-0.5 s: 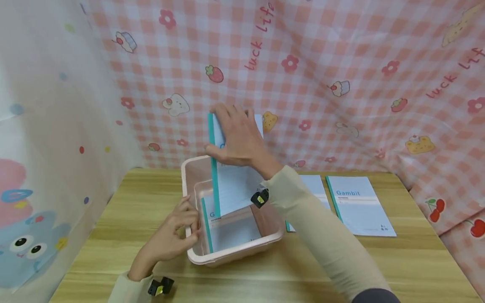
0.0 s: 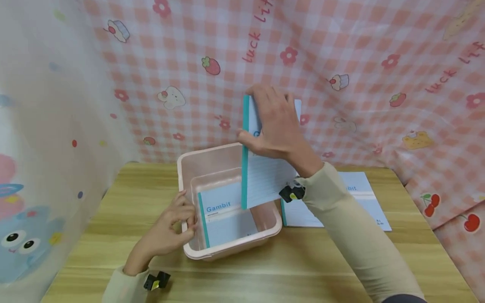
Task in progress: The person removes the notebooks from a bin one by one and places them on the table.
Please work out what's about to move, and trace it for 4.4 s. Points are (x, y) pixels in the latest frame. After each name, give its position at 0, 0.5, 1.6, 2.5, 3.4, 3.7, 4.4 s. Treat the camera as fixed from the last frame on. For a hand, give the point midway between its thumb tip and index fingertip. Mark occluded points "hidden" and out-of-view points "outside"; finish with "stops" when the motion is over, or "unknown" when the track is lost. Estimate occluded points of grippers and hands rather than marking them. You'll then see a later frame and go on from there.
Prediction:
light blue notebook with teal spine: (271, 152) (305, 172) (320, 238) (319, 269) (318, 273) stops
right hand: (241, 114) (279, 135) (291, 200) (282, 231) (282, 232) (284, 220) (280, 182)

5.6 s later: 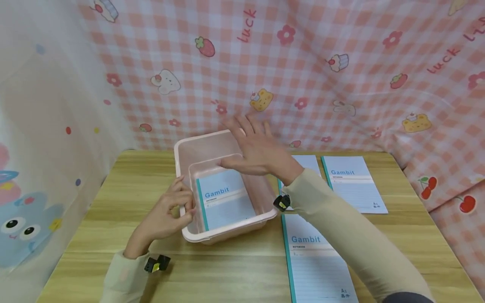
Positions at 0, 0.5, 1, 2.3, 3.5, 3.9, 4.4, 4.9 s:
light blue notebook with teal spine: (225, 200) (225, 200) (225, 200) (226, 202) (223, 197) (221, 187) (221, 171) (225, 162)
right hand: (221, 140) (201, 155) (199, 167) (202, 186) (195, 176) (191, 164) (192, 149) (192, 133)

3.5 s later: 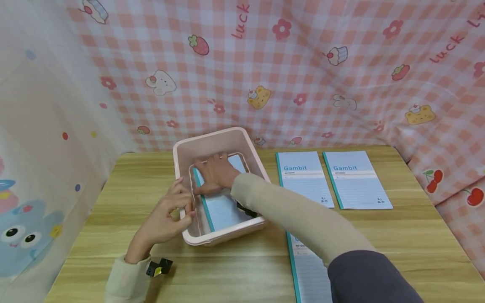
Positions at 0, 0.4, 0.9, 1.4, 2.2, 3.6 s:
light blue notebook with teal spine: (224, 198) (220, 187) (220, 171) (223, 163) (263, 147) (369, 212)
right hand: (195, 177) (190, 165) (190, 150) (189, 133) (226, 109) (328, 175)

